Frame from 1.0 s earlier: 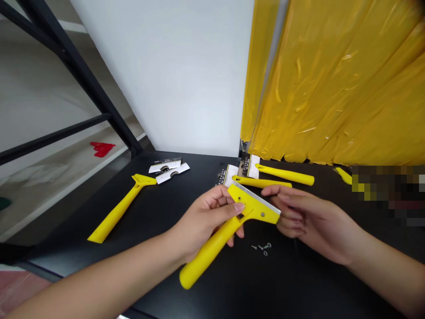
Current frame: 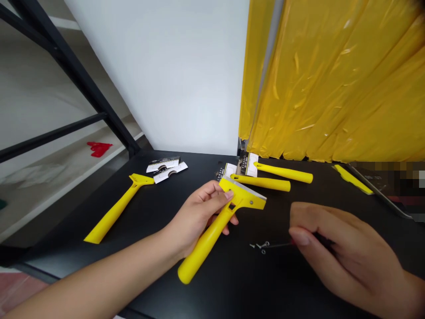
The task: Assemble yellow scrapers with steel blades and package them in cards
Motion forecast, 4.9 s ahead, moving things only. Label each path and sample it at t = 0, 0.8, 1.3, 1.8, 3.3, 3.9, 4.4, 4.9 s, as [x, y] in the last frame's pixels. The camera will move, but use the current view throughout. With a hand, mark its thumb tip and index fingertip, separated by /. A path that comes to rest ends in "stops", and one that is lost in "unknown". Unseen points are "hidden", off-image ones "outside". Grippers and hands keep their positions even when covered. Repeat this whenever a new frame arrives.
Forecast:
yellow scraper with steel blade: [218, 226] [217, 226] [217, 227] [217, 227] [217, 231] [217, 232] [217, 234] [228, 254]
small red-handled screwdriver: [297, 243] [288, 238] [291, 220] [293, 219] [292, 218] [292, 219] [302, 224] [314, 237]
small silver screw: [252, 245] [254, 242] [260, 228] [264, 229] [265, 229] [265, 230] [262, 229] [257, 224]
left hand: [236, 191]/[229, 198] [238, 192]/[230, 198] [239, 194]/[230, 200] [238, 194]/[229, 200] [239, 201]/[234, 208] [240, 202]/[235, 209] [241, 203]/[235, 210] [253, 221]/[246, 229]
right hand: [289, 224]/[302, 248] [278, 230]/[289, 245] [281, 212]/[291, 229] [283, 211]/[295, 231] [276, 211]/[288, 227] [278, 213]/[288, 227] [285, 214]/[296, 232] [322, 240]/[322, 248]

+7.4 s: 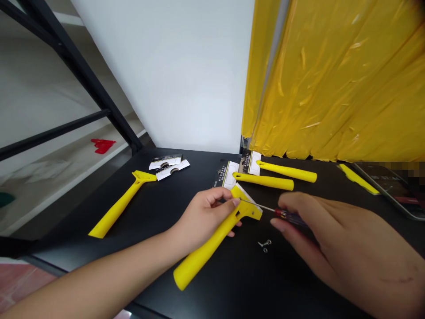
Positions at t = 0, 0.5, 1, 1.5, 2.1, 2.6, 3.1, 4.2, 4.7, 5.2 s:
yellow scraper with steel blade: [219, 234] [219, 232] [219, 233] [218, 232] [218, 230] [218, 234] [220, 233] [262, 181] [319, 165] [305, 192]
small red-handled screwdriver: [281, 214] [280, 209] [280, 209] [279, 209] [279, 210] [280, 213] [292, 183] hidden [336, 157] [370, 177]
black and white packaging card: [165, 161] [165, 161] [165, 161] [165, 161] [165, 161] [165, 161] [165, 161] [167, 161] [240, 203] [251, 216]
left hand: [243, 200]/[237, 206] [243, 199]/[236, 205] [245, 199]/[237, 205] [244, 198]/[237, 204] [243, 198]/[238, 204] [245, 204]/[241, 203] [249, 204]/[241, 203] [166, 164]/[170, 151] [215, 199]/[233, 191] [227, 208]/[243, 208]
right hand: [282, 215]/[286, 220] [285, 214]/[281, 209] [284, 210]/[282, 215] [283, 213]/[280, 211] [282, 209]/[286, 221] [277, 216]/[285, 229] [290, 209]/[266, 187] [304, 175]/[303, 196] [357, 172]/[349, 180] [331, 188]/[340, 216]

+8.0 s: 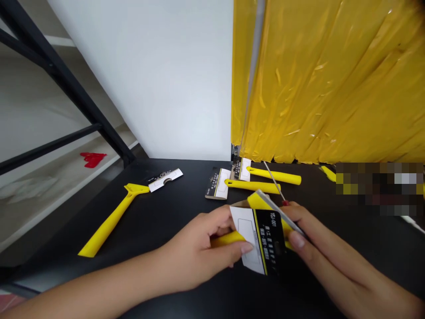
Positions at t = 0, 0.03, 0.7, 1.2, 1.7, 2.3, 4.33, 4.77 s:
yellow scraper with steel blade: [242, 236] [242, 237] [263, 231] [282, 218] [308, 198] [256, 202] [255, 208] [255, 208]
yellow scraper handle body: [113, 220] [113, 220] [113, 220] [113, 220] [113, 220] [113, 220] [147, 221] [224, 244]
small red-handled screwdriver: [286, 203] [286, 203] [301, 215] [300, 213] [299, 198] [297, 185] hidden hidden
black and white packaging card: [259, 237] [261, 240] [265, 181] [266, 165] [267, 184] [222, 204] [216, 202] [216, 202]
yellow blade clamp plate: [335, 179] [335, 179] [335, 179] [335, 179] [335, 179] [335, 179] [335, 178] [324, 191]
left hand: [255, 247]/[258, 231] [259, 247]/[261, 231] [270, 183]/[266, 179] [271, 172]/[258, 155] [271, 183]/[269, 182] [232, 203]/[233, 203] [159, 231]/[160, 221] [253, 230]/[235, 246]
right hand: [290, 244]/[272, 207] [289, 247]/[272, 205] [293, 227]/[273, 202] [271, 236]/[270, 209] [309, 212]/[310, 207] [284, 210]/[283, 196] [336, 175]/[339, 167] [328, 195]/[327, 188]

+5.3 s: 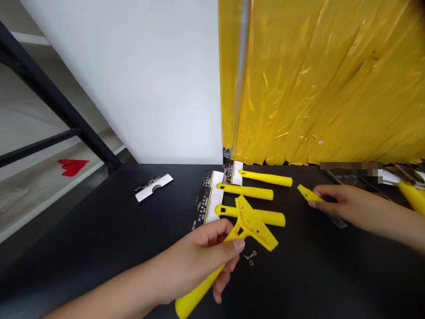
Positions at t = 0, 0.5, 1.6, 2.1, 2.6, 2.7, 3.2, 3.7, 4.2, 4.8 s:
yellow scraper handle body: [222, 257] [222, 250] [209, 286] [217, 294] [206, 294] [207, 292] [205, 284] [204, 286] [204, 296] [215, 299]
small red-handled screwdriver: hidden hidden [290, 241] hidden hidden hidden hidden [324, 210] [300, 244] [283, 257]
yellow blade clamp plate: [313, 198] hidden [326, 203] [326, 203] [330, 194] [330, 194] [331, 206] [317, 220] [277, 255] [253, 265]
steel scraper blade: [335, 219] [320, 206] [261, 245] [254, 247] [249, 255] [248, 254] [244, 248] [244, 247] [248, 257] [260, 259]
left hand: [249, 241]/[232, 255] [251, 256]/[246, 246] [256, 251]/[250, 265] [265, 253]/[259, 275] [249, 237]/[250, 278] [248, 237]/[251, 275] [244, 234]/[243, 268] [243, 234]/[244, 268] [251, 245]/[251, 275] [264, 274]/[254, 288]

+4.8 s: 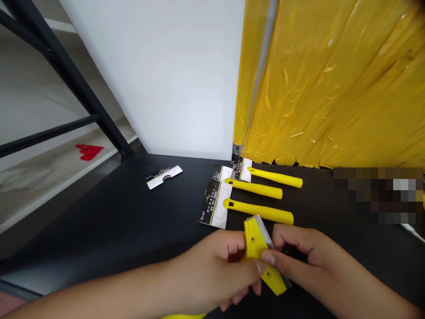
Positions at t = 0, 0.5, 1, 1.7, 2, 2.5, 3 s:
yellow scraper handle body: [229, 279] [232, 240] [215, 260] [213, 259] [221, 275] stops
small red-handled screwdriver: [292, 252] [302, 246] [311, 238] [315, 236] [307, 237] [308, 241] [309, 249]
yellow blade clamp plate: [263, 255] [264, 236] [246, 218] [242, 215] [257, 232] [253, 226] [252, 225]
steel scraper blade: [272, 249] [272, 224] [250, 207] [246, 205] [262, 219] [257, 213] [257, 213]
left hand: [272, 265]/[261, 278] [258, 251]/[261, 199] [251, 217]/[243, 245] [246, 213]/[238, 240] [255, 228]/[253, 254] [255, 224]/[253, 257] [253, 223]/[252, 257]
right hand: [257, 251]/[273, 273] [268, 251]/[275, 264] [277, 238]/[278, 250] [271, 246]/[268, 258] [275, 235]/[274, 248] [284, 242]/[284, 262] [287, 253]/[294, 281]

